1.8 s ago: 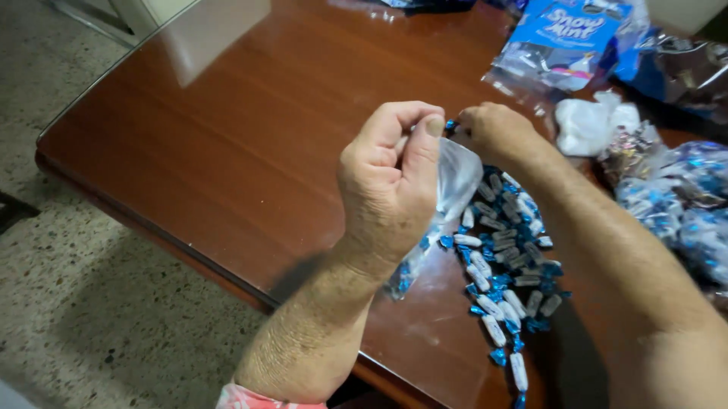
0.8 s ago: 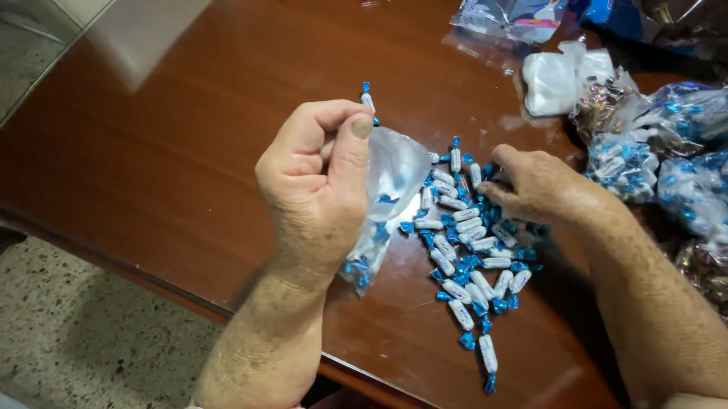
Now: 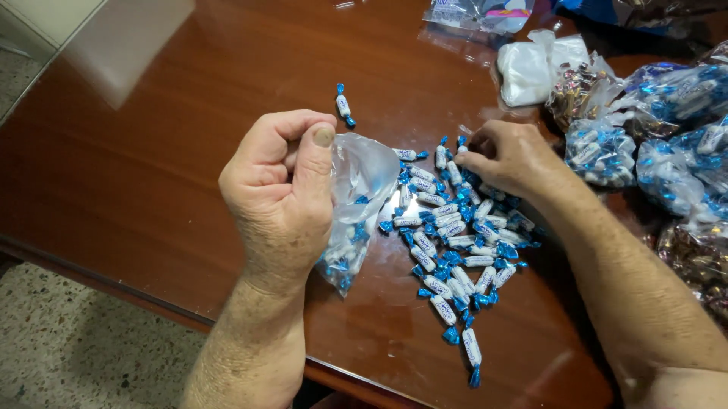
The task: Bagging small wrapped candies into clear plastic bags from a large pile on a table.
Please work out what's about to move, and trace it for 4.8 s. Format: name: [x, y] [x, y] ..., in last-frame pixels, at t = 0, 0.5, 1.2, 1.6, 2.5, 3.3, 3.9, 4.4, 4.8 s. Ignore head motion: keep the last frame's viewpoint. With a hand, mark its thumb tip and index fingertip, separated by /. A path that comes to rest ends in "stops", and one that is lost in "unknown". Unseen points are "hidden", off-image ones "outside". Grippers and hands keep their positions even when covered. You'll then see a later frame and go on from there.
clear plastic bag of blue-and-white candies: [355, 210] [356, 219] [308, 221] [242, 191] [310, 200] [288, 207] [305, 207] [276, 215] [280, 207]
handful of blue-and-white wrapped candies: [465, 155] [516, 145] hidden hidden hidden [302, 158] [321, 155] hidden hidden
left hand: [323, 127]/[330, 126] [348, 137]/[344, 157] [266, 117]/[280, 132] [180, 123]/[201, 126] [289, 127]/[287, 123] [265, 117]/[277, 149] [275, 127]/[292, 137] [223, 126]/[246, 134] [219, 127]/[245, 141]
right hand: [458, 161]/[470, 151] [498, 112]/[489, 111] [343, 58]/[348, 76] [326, 111]/[347, 109] [375, 166]/[379, 159] [316, 183]/[326, 180] [334, 189]/[339, 175] [334, 205]/[310, 179] [485, 164]/[491, 164]

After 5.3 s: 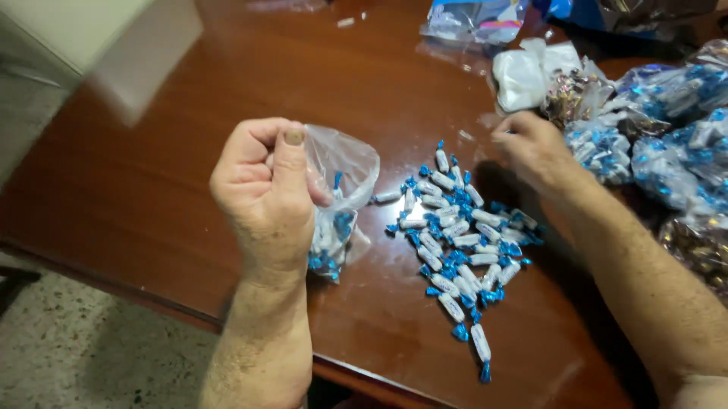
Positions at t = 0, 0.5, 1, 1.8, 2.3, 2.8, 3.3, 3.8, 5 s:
clear plastic bag of blue-and-white candies: [339, 199] [332, 194] [342, 193] [336, 193] [342, 194] [341, 191] [335, 195] [335, 194] [307, 223]
handful of blue-and-white wrapped candies: hidden hidden [468, 103] [453, 136] [438, 151] [430, 144] [448, 116] [432, 119] hidden
left hand: [294, 126]/[299, 137] [296, 126]/[300, 139] [306, 130]/[314, 143] [305, 134]/[311, 148] [313, 136]/[316, 150] [323, 138]/[314, 145] [311, 137]/[312, 149] [309, 133]/[312, 145] [274, 136]/[288, 146]
right hand: [491, 140]/[495, 144] [441, 114]/[464, 121] [453, 109]/[468, 107] [450, 154]/[449, 159] [448, 160]/[446, 166] [431, 153]/[443, 149] [441, 106]/[433, 106] [413, 127]/[415, 123] [340, 175]/[322, 176]

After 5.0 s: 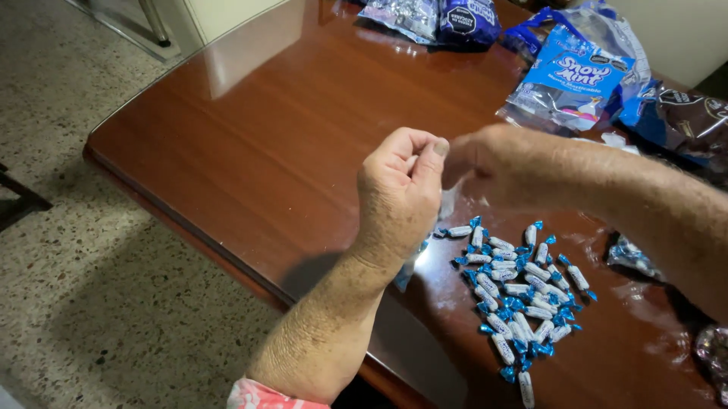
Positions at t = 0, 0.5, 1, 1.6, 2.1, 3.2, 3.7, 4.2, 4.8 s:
clear plastic bag of blue-and-white candies: [437, 222] [518, 274] outside outside [650, 388] [650, 397] [713, 399] [688, 408] outside
left hand: [441, 142]/[445, 154] [522, 217]/[513, 197] [657, 385]/[635, 292] [721, 402]/[681, 405] [648, 390]/[630, 381] [693, 377]/[698, 365] [705, 393]/[704, 397] [712, 392]/[713, 389] [654, 384]/[637, 384]
right hand: [459, 193]/[438, 189] [510, 236]/[531, 228] outside outside outside [670, 381]/[668, 384] outside/[720, 405] [710, 399]/outside [697, 396]/[693, 382]

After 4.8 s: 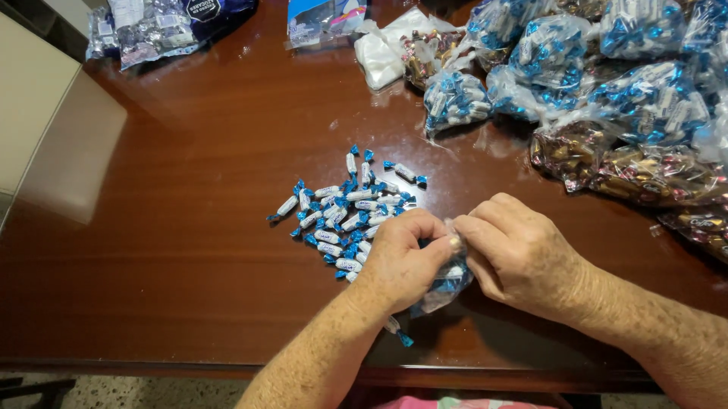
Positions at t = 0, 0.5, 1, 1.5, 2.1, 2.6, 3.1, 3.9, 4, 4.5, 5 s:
clear plastic bag of blue-and-white candies: [448, 276] [442, 272] [451, 269] [454, 245] [454, 263] [449, 266] [452, 264] [446, 261] [446, 261] [452, 255] [463, 248]
left hand: [455, 242]/[441, 252] [445, 236]/[448, 237] [460, 245]/[457, 252] [459, 239]/[461, 234] [457, 238]/[446, 242] [447, 229]/[442, 248] [458, 243]/[440, 247] [449, 231]/[454, 228] [449, 227]/[454, 223] [449, 229]/[446, 232] [450, 228]/[451, 227]
right hand: [465, 238]/[456, 228] [456, 234]/[437, 220] [507, 187]/[492, 181] [465, 239]/[478, 254] [466, 242]/[463, 214] [463, 237]/[467, 236] [459, 239]/[466, 243] [458, 220]/[460, 220] [458, 222]/[458, 223] [481, 214]/[481, 226] [446, 283]/[435, 233]

